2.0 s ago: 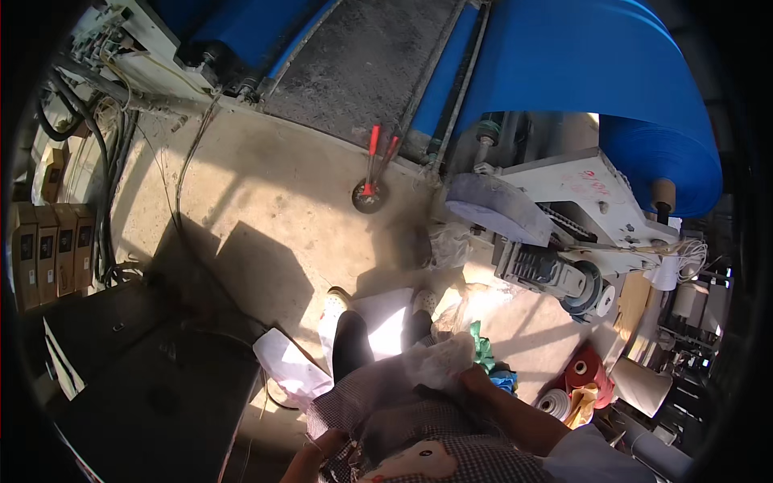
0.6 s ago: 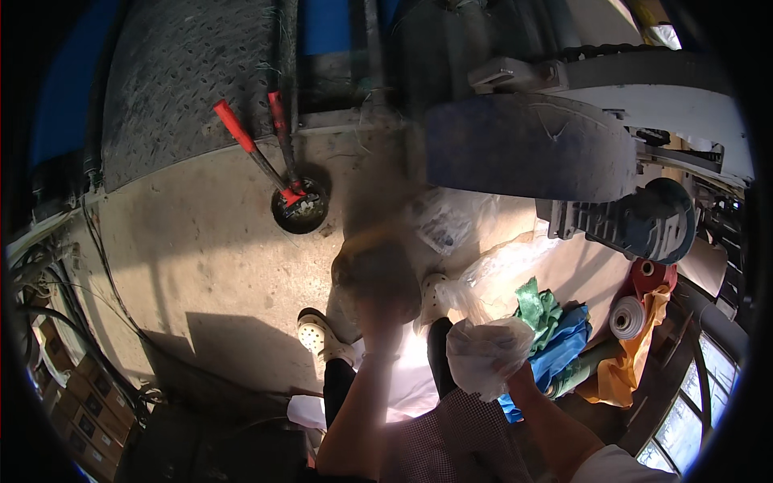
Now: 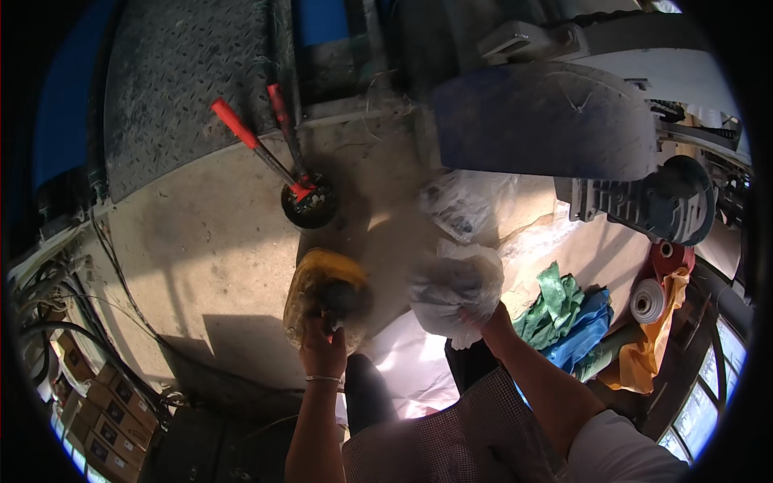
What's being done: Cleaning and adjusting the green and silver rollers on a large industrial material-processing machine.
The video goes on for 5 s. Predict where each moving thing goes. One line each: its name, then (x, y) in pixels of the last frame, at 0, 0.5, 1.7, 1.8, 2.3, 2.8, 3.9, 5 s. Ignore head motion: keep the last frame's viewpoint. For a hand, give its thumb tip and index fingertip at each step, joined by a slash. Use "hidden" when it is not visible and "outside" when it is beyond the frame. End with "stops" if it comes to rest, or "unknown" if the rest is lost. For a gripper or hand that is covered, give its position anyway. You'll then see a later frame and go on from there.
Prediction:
white cloth with clear plastic wrap: (457, 290) (423, 295) (356, 265) (355, 260) (327, 230) (330, 230) (331, 232) (341, 238)
plastic jug of yellow oil: (327, 296) (312, 296) (305, 307) (312, 308) (320, 301) (308, 310) (312, 310) (295, 307)
black jug cap: (339, 296) (339, 296) hidden hidden hidden hidden hidden (307, 385)
left hand: (340, 330)/(325, 321) (320, 327)/(299, 309) (329, 311)/(315, 307) (328, 308)/(306, 308) (327, 310)/(300, 295) (335, 310)/(308, 293) (328, 306)/(298, 304) (329, 360)/(312, 336)
right hand: (462, 313)/(465, 297) (430, 313)/(433, 295) (357, 280)/(353, 254) (357, 273)/(349, 250) (338, 236)/(335, 223) (342, 235)/(339, 223) (347, 234)/(338, 225) (364, 261)/(354, 249)

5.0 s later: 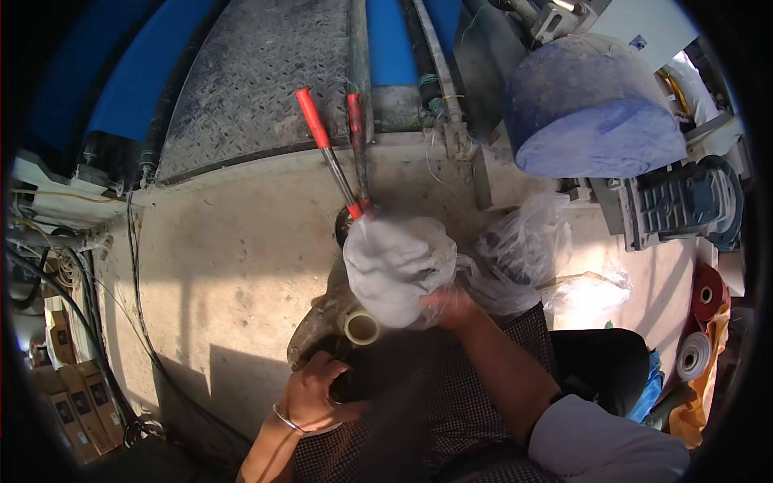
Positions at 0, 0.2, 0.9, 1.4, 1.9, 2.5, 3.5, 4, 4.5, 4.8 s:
white cloth with clear plastic wrap: (396, 270) (398, 278) (388, 286) (396, 285) (398, 284) (401, 282) (402, 278) (403, 276) (401, 274) (393, 280)
plastic jug of yellow oil: (332, 332) (330, 338) (333, 347) (336, 339) (340, 334) (343, 328) (348, 321) (350, 317) (349, 316) (343, 325)
black jug cap: (344, 384) (346, 390) (362, 385) (368, 376) (377, 368) (383, 361) (392, 352) (396, 348) (397, 347) (387, 363)
left hand: (363, 408)/(346, 374) (366, 408)/(349, 376) (372, 400)/(352, 373) (380, 390)/(357, 365) (387, 383)/(360, 358) (392, 379)/(364, 353) (402, 371)/(370, 346) (406, 368)/(372, 344) (407, 367)/(372, 344) (395, 384)/(367, 357)
right hand: (420, 299)/(410, 285) (420, 311)/(407, 280) (412, 307)/(405, 302) (422, 303)/(403, 295) (422, 300)/(403, 285) (421, 295)/(402, 280) (428, 288)/(401, 275) (427, 277)/(401, 273) (428, 285)/(401, 272) (419, 277)/(398, 278)

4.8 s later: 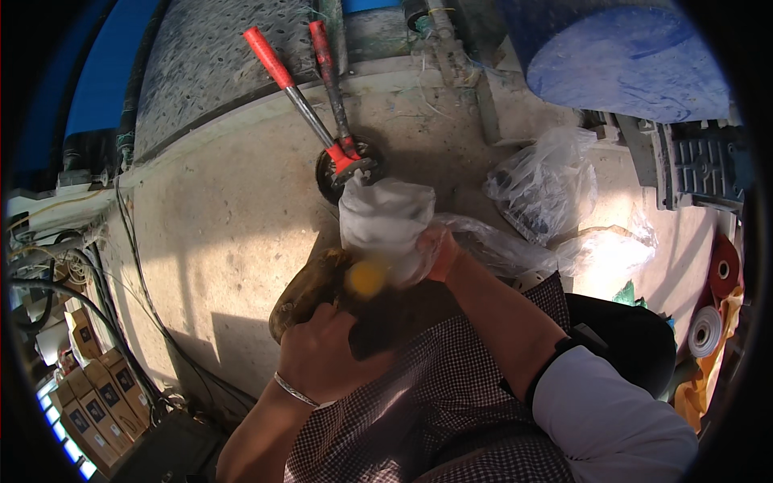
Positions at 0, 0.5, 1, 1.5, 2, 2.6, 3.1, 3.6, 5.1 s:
white cloth with clear plastic wrap: (388, 228) (362, 254) (334, 285) (333, 286) (331, 286) (327, 288) (328, 288) (326, 288) (329, 282)
plastic jug of yellow oil: (320, 293) (296, 333) (285, 365) (283, 360) (279, 355) (290, 365) (292, 361) (283, 360) (289, 352)
black jug cap: (372, 336) (320, 386) (294, 406) (286, 368) (294, 367) (295, 374) (295, 367) stops
left hand: (381, 361)/(350, 328) (336, 402)/(316, 369) (312, 420)/(296, 393) (309, 371)/(271, 352) (309, 376)/(310, 347) (317, 378)/(277, 345) (315, 385)/(287, 353) (322, 388)/(315, 363) (317, 382)/(292, 360)
right hand: (417, 224)/(394, 225) (392, 234)/(362, 235) (371, 288)/(332, 271) (371, 294)/(333, 272) (368, 292)/(329, 280) (365, 296)/(329, 273) (365, 295)/(328, 272) (362, 292)/(324, 277) (366, 278)/(324, 263)

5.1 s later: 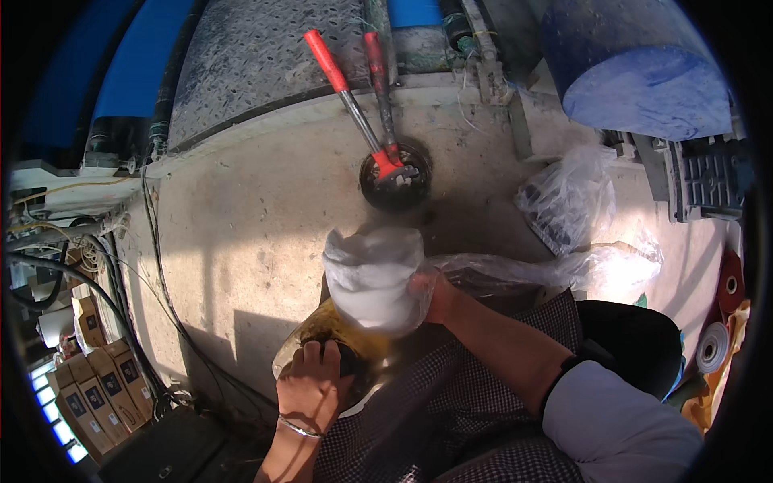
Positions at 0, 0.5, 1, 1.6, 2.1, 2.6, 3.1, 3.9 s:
white cloth with clear plastic wrap: (376, 279) (377, 279) (376, 282) (374, 280) (362, 276) (411, 281) (691, 417) hidden
plastic jug of yellow oil: (329, 347) (330, 348) (329, 351) (331, 354) (330, 351) (336, 346) (337, 346) (447, 265)
left hand: (354, 378)/(330, 355) (356, 367)/(322, 353) (355, 373)/(327, 349) (360, 367)/(309, 342) (357, 363)/(321, 347) (367, 363)/(330, 348) (367, 382)/(331, 355) (470, 314)/(440, 297)
right hand: (415, 275)/(369, 261) (408, 254)/(371, 265) (409, 256)/(365, 263) (394, 263)/(365, 264) (395, 267)/(370, 264) (460, 272)/(429, 268) unknown

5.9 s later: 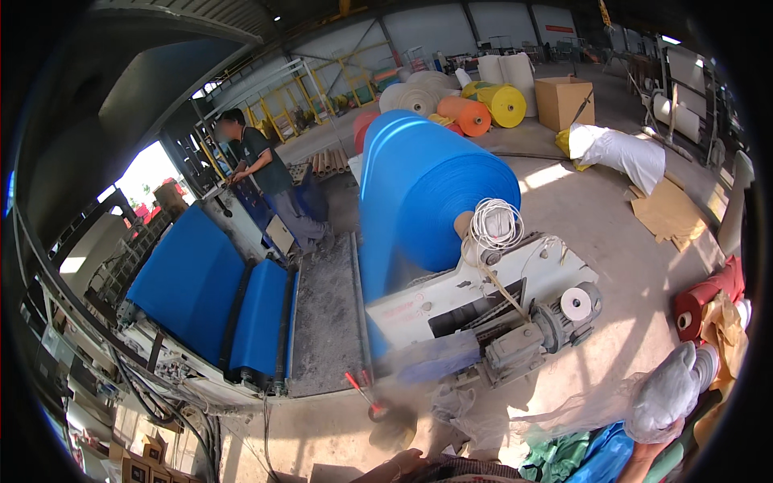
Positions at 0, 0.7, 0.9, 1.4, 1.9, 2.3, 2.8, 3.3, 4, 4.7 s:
white cloth with clear plastic wrap: (662, 396) (661, 381) (661, 376) (660, 364) (662, 372) (691, 379) (708, 323) (736, 303) (744, 235) (743, 193)
left hand: (424, 465)/(421, 457) (437, 443)/(448, 437) (419, 451)/(426, 442) (418, 457)/(433, 447) (412, 440)/(412, 439) (420, 420)/(422, 422) (407, 427)/(411, 428) (520, 391)/(518, 389) (585, 352)/(580, 357) (617, 257)/(610, 266)

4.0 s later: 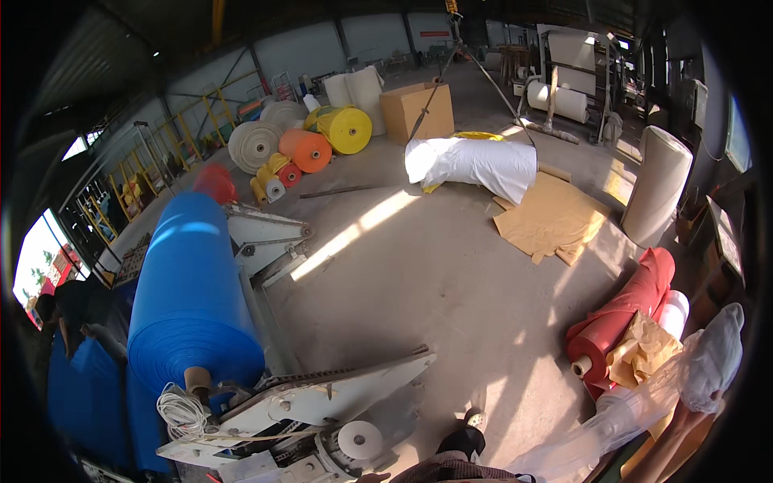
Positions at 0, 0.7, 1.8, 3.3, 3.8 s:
white cloth with clear plastic wrap: (678, 347) (678, 227) (655, 164) (627, 112) (596, 93)
left hand: (385, 482)/(386, 482) (442, 344)/(435, 353) (506, 215)/(502, 222) (562, 147)/(558, 150) (561, 151)/(559, 156)

